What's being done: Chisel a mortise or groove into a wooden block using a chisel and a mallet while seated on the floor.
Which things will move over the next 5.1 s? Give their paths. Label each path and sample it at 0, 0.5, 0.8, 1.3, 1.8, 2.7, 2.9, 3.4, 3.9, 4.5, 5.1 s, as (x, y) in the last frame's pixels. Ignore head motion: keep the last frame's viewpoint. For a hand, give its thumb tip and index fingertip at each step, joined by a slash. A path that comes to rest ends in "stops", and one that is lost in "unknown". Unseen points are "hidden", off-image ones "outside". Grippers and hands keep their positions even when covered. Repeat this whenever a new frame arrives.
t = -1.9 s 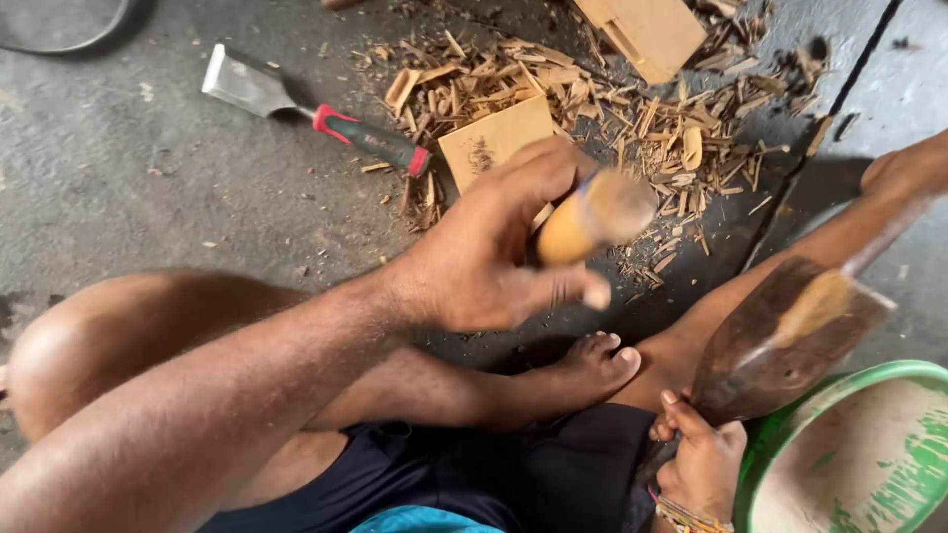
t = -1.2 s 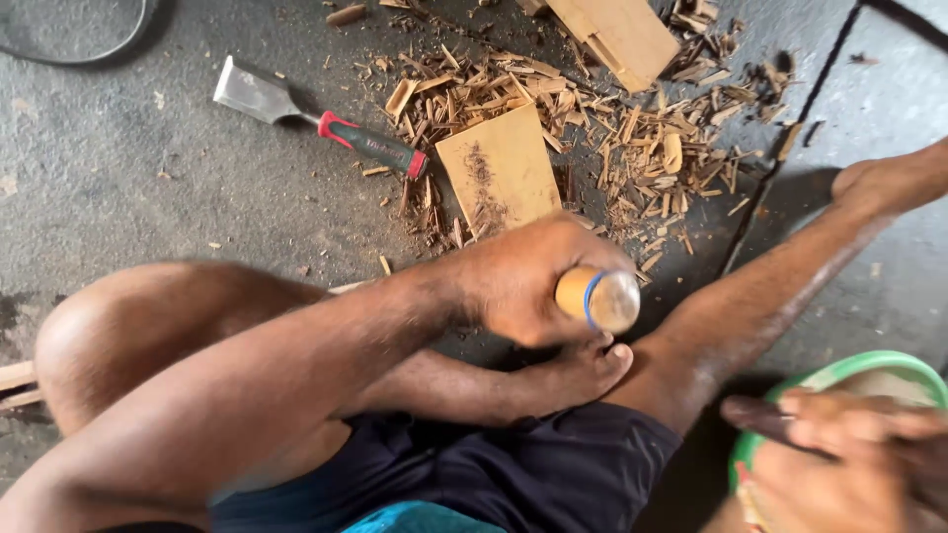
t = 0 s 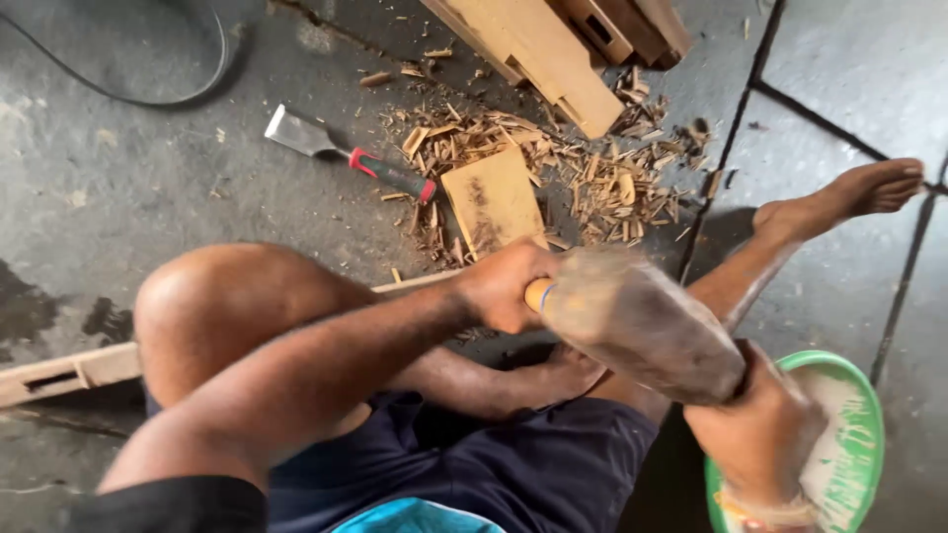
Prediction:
narrow chisel with wooden handle and blue bands: (538, 295) (548, 299) (611, 292) (565, 308) (574, 303) (354, 211) stops
wide chisel with red and black handle: (353, 157) (353, 157) (353, 157) (353, 157) (353, 157) (381, 139) (400, 143) (580, 205) (574, 228) (574, 258) (576, 278)
dark wooden mallet: (652, 329) (665, 324) (710, 354) (694, 354) (690, 361) (728, 351) (730, 353) (743, 348) (803, 374) (703, 286) (703, 297)
left hand: (562, 316)/(568, 301) (568, 321)/(589, 301) (614, 313)/(630, 298) (577, 332)/(567, 318) (594, 316)/(584, 315) (434, 165)/(435, 134) (435, 152)/(438, 131) (626, 266)/(611, 257) (624, 282)/(620, 262) (613, 295)/(614, 277) (600, 310)/(597, 296)
right hand: (706, 360)/(731, 350) (684, 377)/(710, 371) (654, 405)/(678, 406) (634, 399)/(642, 409) (627, 405)/(635, 415) (663, 382)/(675, 389) (663, 386)/(675, 394) (670, 400)/(686, 402) (706, 400)/(753, 389) (749, 350)/(770, 339) (720, 367)/(757, 353)

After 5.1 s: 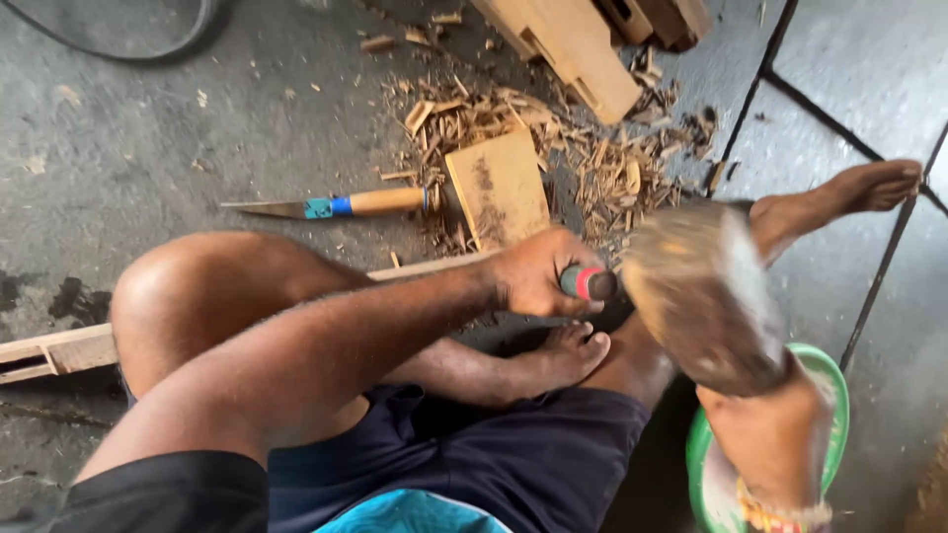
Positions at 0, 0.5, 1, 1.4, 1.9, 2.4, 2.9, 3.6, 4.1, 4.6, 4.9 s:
wide chisel with red and black handle: (578, 280) (580, 289) (571, 287) (574, 293) (584, 313) (559, 174) (548, 232) (561, 259) (568, 274) (560, 276) (556, 278)
dark wooden mallet: (708, 303) (685, 325) (664, 324) (657, 324) (675, 307) (627, 319) (625, 246) stops
left hand: (593, 311)/(590, 296) (592, 320)/(589, 304) (583, 311)/(589, 297) (585, 315)/(586, 302) (571, 337)/(587, 325) (618, 264)/(608, 249) (589, 292)/(595, 273) (585, 288)/(594, 277) (578, 304)/(585, 284) (576, 317)/(583, 299) (563, 308)/(564, 294)
right hand: (707, 368)/(743, 355) (700, 370)/(730, 360) (692, 357)/(713, 358) (674, 368)/(711, 365) (632, 347)/(657, 339) (615, 332)/(623, 334) (649, 294)/(666, 285) (572, 276)/(597, 261) (494, 229)/(505, 149) (528, 236)/(576, 156) (571, 253)/(603, 185)

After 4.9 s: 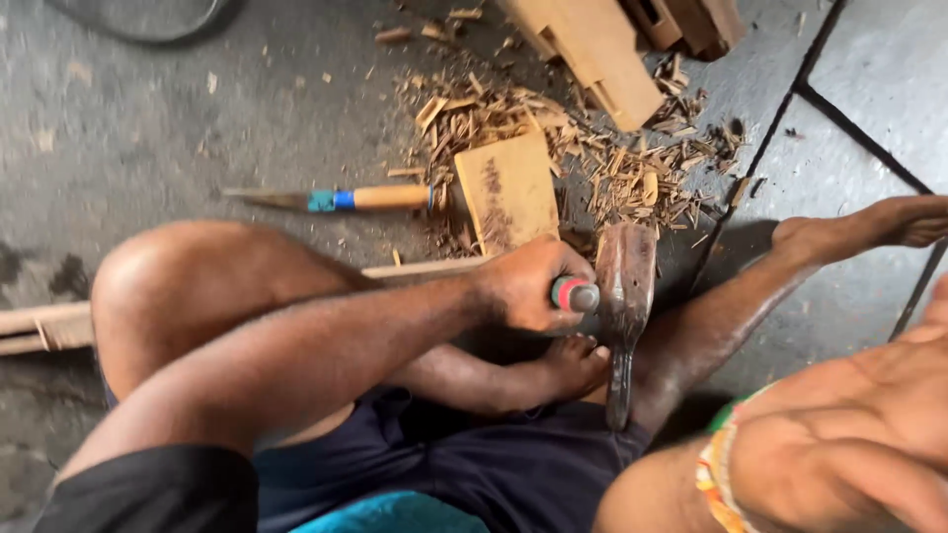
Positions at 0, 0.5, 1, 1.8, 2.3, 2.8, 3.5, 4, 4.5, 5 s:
wide chisel with red and black handle: (564, 292) (561, 291) (553, 271) (539, 238) (775, 323) (775, 380) (727, 365) (622, 294) (555, 68) (549, 77)
long wooden rail with mortises: (381, 272) (381, 272) (381, 272) (406, 184) (397, 160) (378, 155) (418, 194) (76, 469) (438, 279) (455, 283)
left hand: (573, 322)/(575, 308) (580, 321)/(588, 304) (565, 296)/(589, 267) (454, 202)/(450, 180) (446, 193)/(445, 154) (446, 176)/(430, 108) (472, 209)/(465, 172) (592, 294)/(646, 280) (604, 88)/(588, 41) (606, 95)/(593, 43)
right hand: (580, 268)/(615, 200) (564, 230)/(595, 139) (528, 264)/(559, 214) (531, 252)/(528, 243) (754, 363)/(779, 339) (758, 440)/(761, 426) (722, 435)/(733, 423) (626, 314)/(648, 300) (560, 253)/(594, 233) (582, 257)/(585, 249)

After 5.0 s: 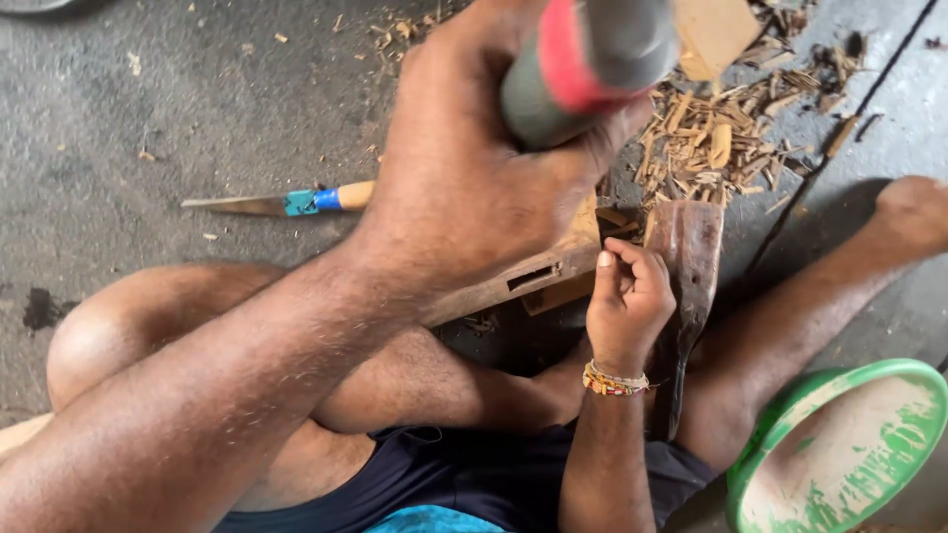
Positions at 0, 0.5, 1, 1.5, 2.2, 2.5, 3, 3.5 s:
wide chisel with red and black handle: (548, 92) (616, 129) (612, 240) (607, 241) (630, 256) (639, 276) (670, 219) (647, 284)
long wooden rail with mortises: (452, 303) (480, 298) outside stops
left hand: (636, 117)/(616, 38) (615, 168)/(621, 100) (676, 299)/(665, 266) (663, 302)/(658, 280) (654, 305)/(672, 277) (649, 315)/(667, 289) (701, 261)/(740, 183) (666, 351)/(671, 325)
right hand: (605, 252)/(609, 243) (599, 257)/(603, 247) (623, 279)/(637, 270) (636, 295)/(652, 293) (656, 322)/(659, 284) (539, 292)/(632, 164) (797, 368)/(797, 321) (813, 441)/(866, 391)

